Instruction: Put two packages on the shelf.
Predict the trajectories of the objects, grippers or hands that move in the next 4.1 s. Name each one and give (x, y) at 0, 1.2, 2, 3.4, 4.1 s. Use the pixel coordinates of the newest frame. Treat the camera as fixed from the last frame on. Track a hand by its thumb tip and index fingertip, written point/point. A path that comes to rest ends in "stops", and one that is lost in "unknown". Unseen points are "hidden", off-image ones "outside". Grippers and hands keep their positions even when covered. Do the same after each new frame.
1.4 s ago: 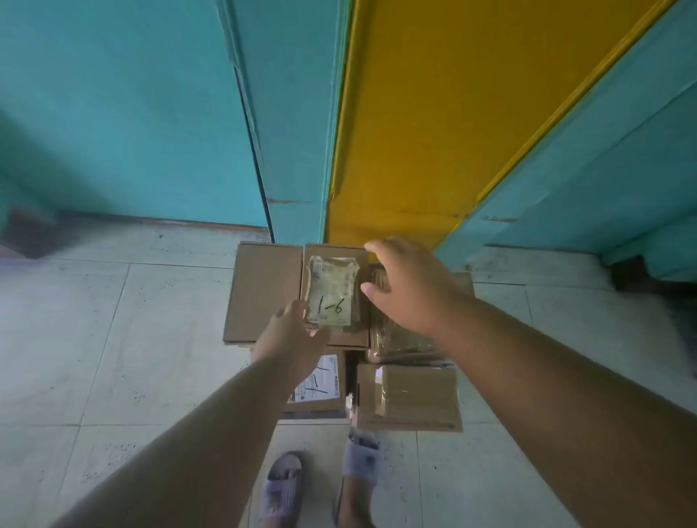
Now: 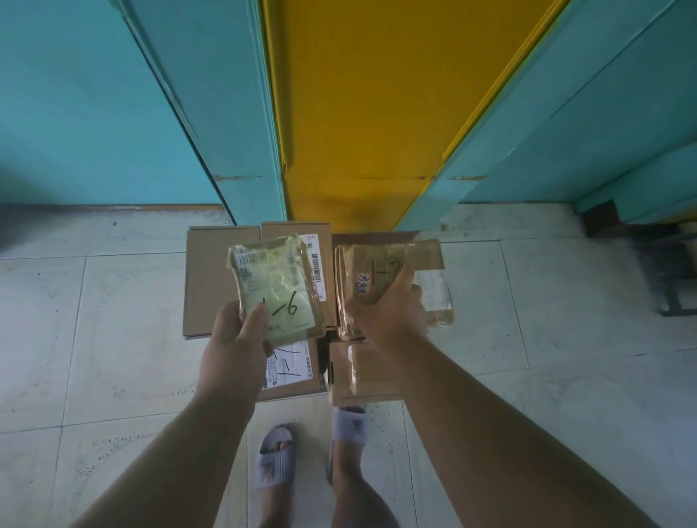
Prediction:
small plastic-wrapped parcel marked 1-6: (276, 290) hidden hidden outside outside
small taped brown box marked 1-7: (390, 279) hidden hidden outside outside

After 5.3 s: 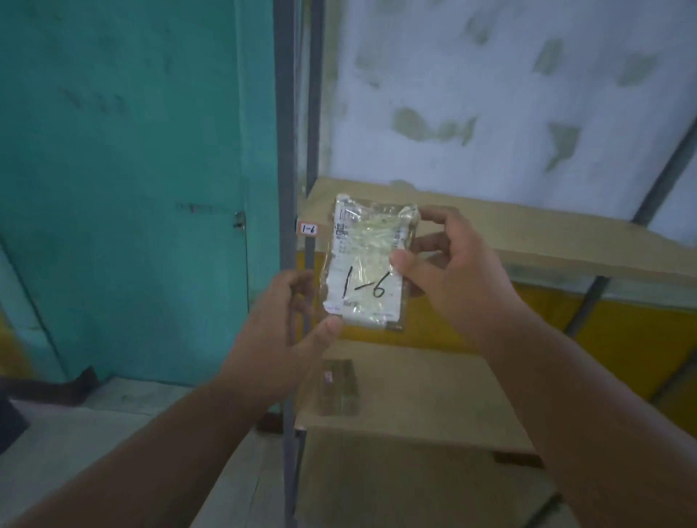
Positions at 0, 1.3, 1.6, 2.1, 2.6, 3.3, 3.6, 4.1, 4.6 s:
small plastic-wrapped parcel marked 1-6: (368, 262) (351, 183) hidden hidden hidden hidden hidden hidden hidden
left hand: (335, 320)/(317, 279) (226, 278)/(201, 260) outside outside outside outside outside outside outside
right hand: (391, 251)/(407, 214) (225, 196)/(229, 158) outside outside outside outside outside outside outside

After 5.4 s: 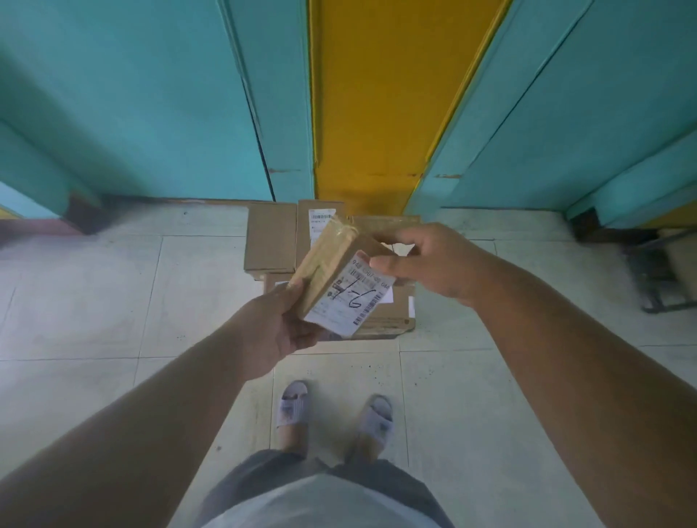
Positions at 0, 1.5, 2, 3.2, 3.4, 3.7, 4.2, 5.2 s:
cardboard box with white label marked 1-6: (342, 279) (345, 303) (343, 276) outside outside hidden outside hidden
flat printed cardboard box marked 1-7: (388, 308) (387, 307) (416, 282) outside outside hidden outside outside
left hand: (303, 282)/(323, 292) (352, 315)/(350, 307) (354, 298)/(352, 278) outside unknown
right hand: (365, 260)/(363, 240) (391, 316)/(416, 318) (447, 297)/(460, 292) outside outside unknown

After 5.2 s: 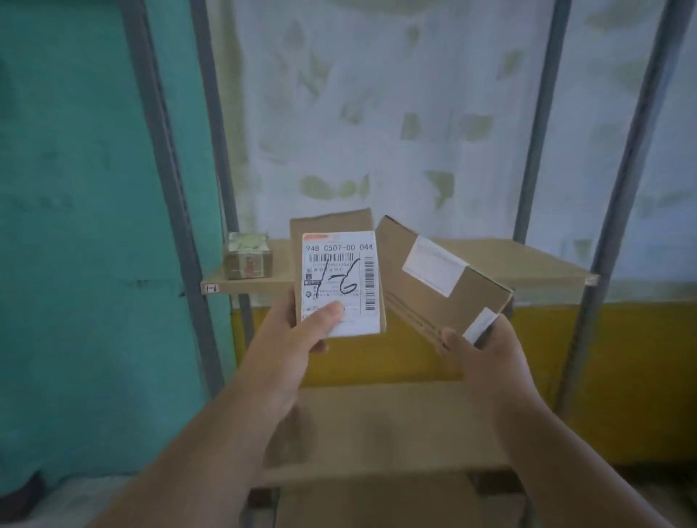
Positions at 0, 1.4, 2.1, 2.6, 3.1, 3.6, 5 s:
cardboard box with white label marked 1-6: (337, 274) (324, 251) (324, 251) (324, 251) (324, 251) hidden hidden
flat printed cardboard box marked 1-7: (441, 283) (377, 155) (268, 231) (298, 386) (332, 431) (328, 433) hidden
left hand: (341, 306)/(336, 284) (336, 192)/(336, 202) (251, 267)/(252, 237) (270, 415)/(279, 376) (301, 472)/(287, 454) (313, 466)/(296, 453) outside
right hand: (444, 328)/(458, 306) (385, 192)/(401, 190) (358, 270)/(344, 235) (315, 358)/(323, 297) (345, 412)/(352, 377) (336, 418)/(342, 397) outside

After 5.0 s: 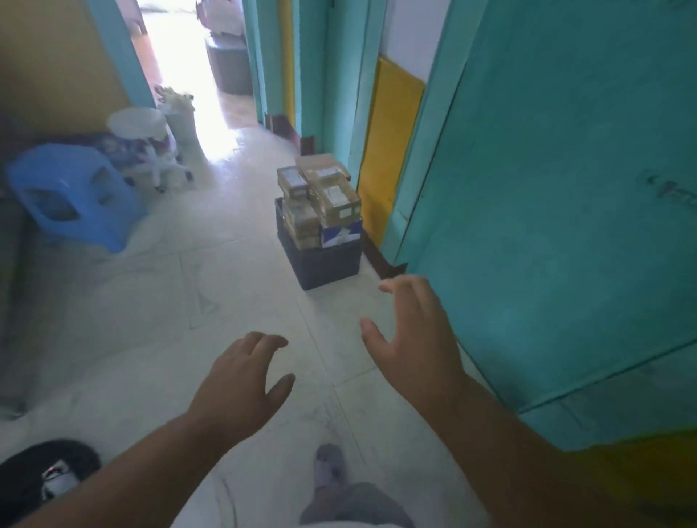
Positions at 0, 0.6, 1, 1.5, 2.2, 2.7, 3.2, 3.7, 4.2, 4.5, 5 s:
flat cardboard box marked 1-8: (316, 162) (316, 162) (316, 162) (316, 162) (316, 162) (318, 157) (318, 147) (312, 123) (299, 103) (299, 96) (301, 131)
left hand: (293, 376)/(285, 341) (223, 171)/(221, 159) (267, 123)/(270, 115) (273, 106)/(281, 104) (297, 145)/(298, 147) (299, 153)/(298, 151) (303, 141)/(304, 142) (296, 117)/(300, 118) (291, 89)/(293, 95) (293, 80)/(298, 79) (291, 126)/(296, 126)
right hand: (363, 320)/(382, 289) (263, 131)/(276, 116) (299, 101)/(310, 91) (294, 89)/(305, 85) (304, 141)/(312, 142) (304, 156)/(309, 157) (296, 148)/(307, 148) (297, 115)/(304, 118) (299, 94)/(300, 100) (290, 96)/(291, 101) (300, 149)/(304, 158)

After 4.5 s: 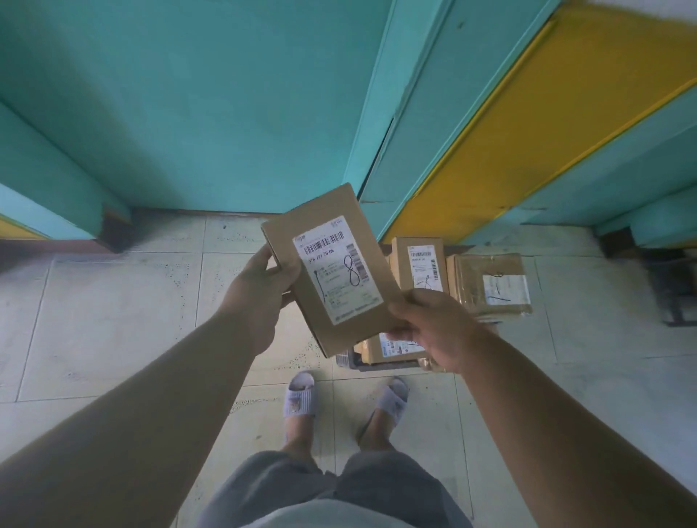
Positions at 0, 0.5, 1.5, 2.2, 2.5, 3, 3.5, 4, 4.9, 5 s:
flat cardboard box marked 1-8: (334, 269) (338, 289) (354, 272) (399, 320) (585, 332) outside outside outside outside outside
cardboard box marked 1-8 with small red-edged sticker: (420, 268) (420, 268) (404, 270) (501, 284) outside outside outside outside outside outside
left hand: (299, 267)/(304, 248) (326, 307)/(321, 294) (338, 284)/(341, 272) (376, 337)/(375, 321) (591, 376)/(579, 343) outside outside outside outside outside
right hand: (391, 306)/(386, 308) (405, 313)/(409, 309) (410, 296)/(418, 299) (545, 329)/(539, 324) outside outside outside outside outside outside

